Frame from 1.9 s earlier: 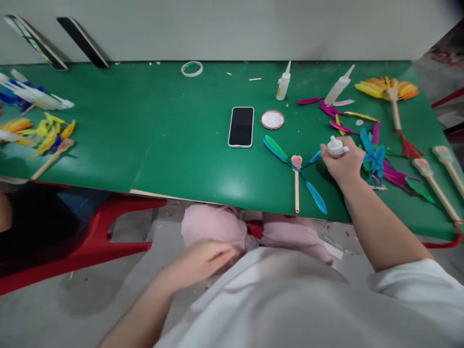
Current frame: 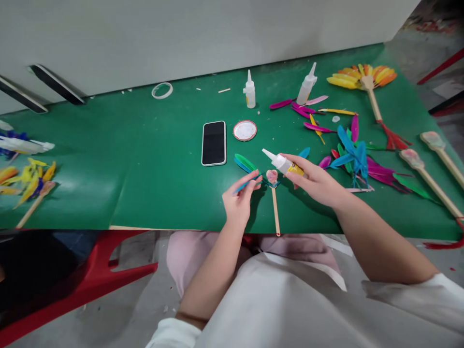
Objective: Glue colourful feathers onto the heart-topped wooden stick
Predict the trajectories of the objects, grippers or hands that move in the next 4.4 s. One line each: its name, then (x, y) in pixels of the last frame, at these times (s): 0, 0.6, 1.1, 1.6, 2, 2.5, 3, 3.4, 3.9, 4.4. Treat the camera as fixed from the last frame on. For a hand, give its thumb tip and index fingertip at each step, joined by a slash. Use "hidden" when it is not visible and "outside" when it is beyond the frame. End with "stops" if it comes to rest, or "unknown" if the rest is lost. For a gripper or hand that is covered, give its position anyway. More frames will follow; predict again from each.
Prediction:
white glue bottle with yellow label: (286, 165) (319, 155) (331, 158) (321, 161) (319, 162) (318, 161) (318, 161) (318, 161) (318, 164) (318, 168)
blue feather: (245, 186) (277, 223) (281, 225) stops
left hand: (255, 181)/(258, 173) (278, 209)/(290, 202) (282, 213)/(299, 207) (283, 214)/(298, 207) (282, 212)/(296, 206) (282, 213)/(296, 206) (283, 213)/(296, 207) (284, 214)/(294, 207) stops
right hand: (288, 174)/(281, 158) (320, 158)/(317, 147) (333, 142)/(319, 157) (324, 146)/(310, 159) (322, 148)/(305, 158) (323, 149)/(303, 158) (323, 149)/(305, 159) (325, 149)/(310, 161) (320, 154)/(308, 163) (315, 164)/(305, 168)

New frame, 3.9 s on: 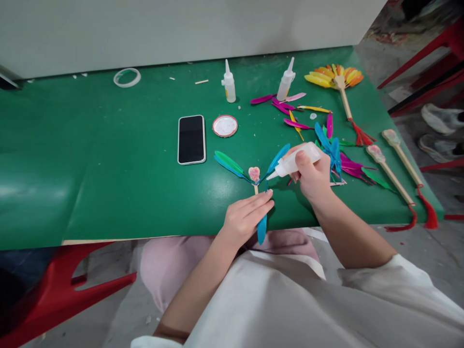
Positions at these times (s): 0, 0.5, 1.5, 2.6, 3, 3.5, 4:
right hand: (299, 150)/(288, 160) (294, 160)/(285, 165) (316, 136)/(290, 146) (301, 140)/(293, 158) (301, 141)/(294, 160) (299, 141)/(290, 159) (299, 142)/(291, 158)

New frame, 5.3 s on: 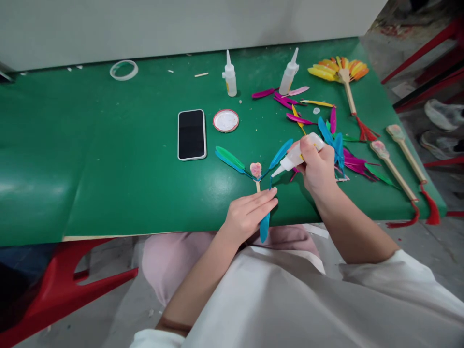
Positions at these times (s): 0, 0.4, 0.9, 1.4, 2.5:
white glue bottle with yellow label: (300, 153) (300, 153) (299, 157) (300, 158) (284, 137)
blue feather: (265, 222) (264, 222) (266, 223) (264, 222) (245, 248)
left hand: (269, 210)/(279, 202) (269, 210)/(280, 202) (270, 211)/(280, 203) (269, 211)/(280, 203) (244, 227)/(261, 219)
right hand: (304, 136)/(296, 153) (305, 137)/(294, 154) (299, 147)/(291, 157) (294, 149)/(290, 157) (277, 144)/(272, 133)

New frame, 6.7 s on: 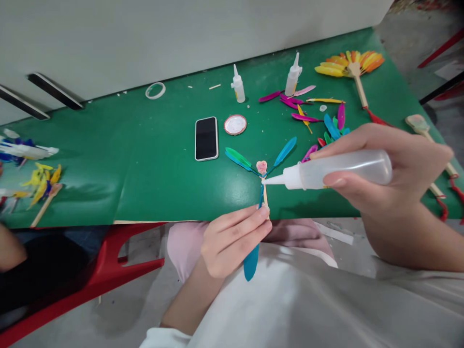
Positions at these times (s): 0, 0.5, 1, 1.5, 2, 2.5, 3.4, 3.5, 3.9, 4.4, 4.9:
white glue bottle with yellow label: (338, 172) (345, 197) (346, 193) (355, 179) (370, 97) (278, 121) (284, 124) stops
blue feather: (252, 251) (254, 251) (253, 250) (255, 256) (252, 232) (239, 165) (278, 151) (288, 142) (294, 148) (292, 157) (291, 158)
left hand: (257, 230)/(272, 226) (261, 234)/(274, 226) (261, 235)/(274, 226) (263, 238)/(277, 231) (259, 214)/(273, 206) (251, 175)/(224, 145) (259, 174)/(250, 147) (257, 183)/(258, 163) (275, 215)/(282, 202) (272, 210)/(279, 198) (272, 210)/(278, 197)
right hand: (317, 174)/(321, 168) (335, 215)/(313, 187) (327, 213)/(322, 195) (334, 181)/(335, 179) (351, 115)/(350, 100) (277, 133)/(277, 122) (275, 150)/(283, 155) (286, 142)/(293, 148) (290, 147)/(299, 150) (287, 157)/(296, 163) (286, 158)/(295, 163)

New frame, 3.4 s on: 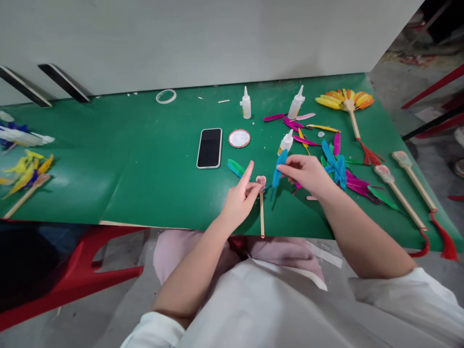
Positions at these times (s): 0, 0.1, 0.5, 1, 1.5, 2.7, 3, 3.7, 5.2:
blue feather: (279, 170) (288, 162) (293, 169) (291, 177) (290, 177) (288, 176) (288, 177) (288, 177) (295, 198)
heart-topped wooden stick with feathers: (262, 203) (262, 203) (266, 207) (267, 211) stops
left hand: (259, 189)/(253, 163) (255, 198)/(259, 178) (271, 231)/(278, 219) (268, 226)/(275, 214) (268, 226)/(275, 214) (270, 225)/(275, 212) (269, 225)/(276, 212) (269, 224)/(275, 212) (265, 217)/(272, 204)
right hand: (276, 168)/(283, 174) (287, 162)/(293, 168) (290, 167)/(297, 171) (286, 176)/(294, 182) (285, 177)/(293, 182) (287, 176)/(291, 177) (302, 169)/(306, 167) (299, 168)/(296, 161) (292, 199)/(293, 199)

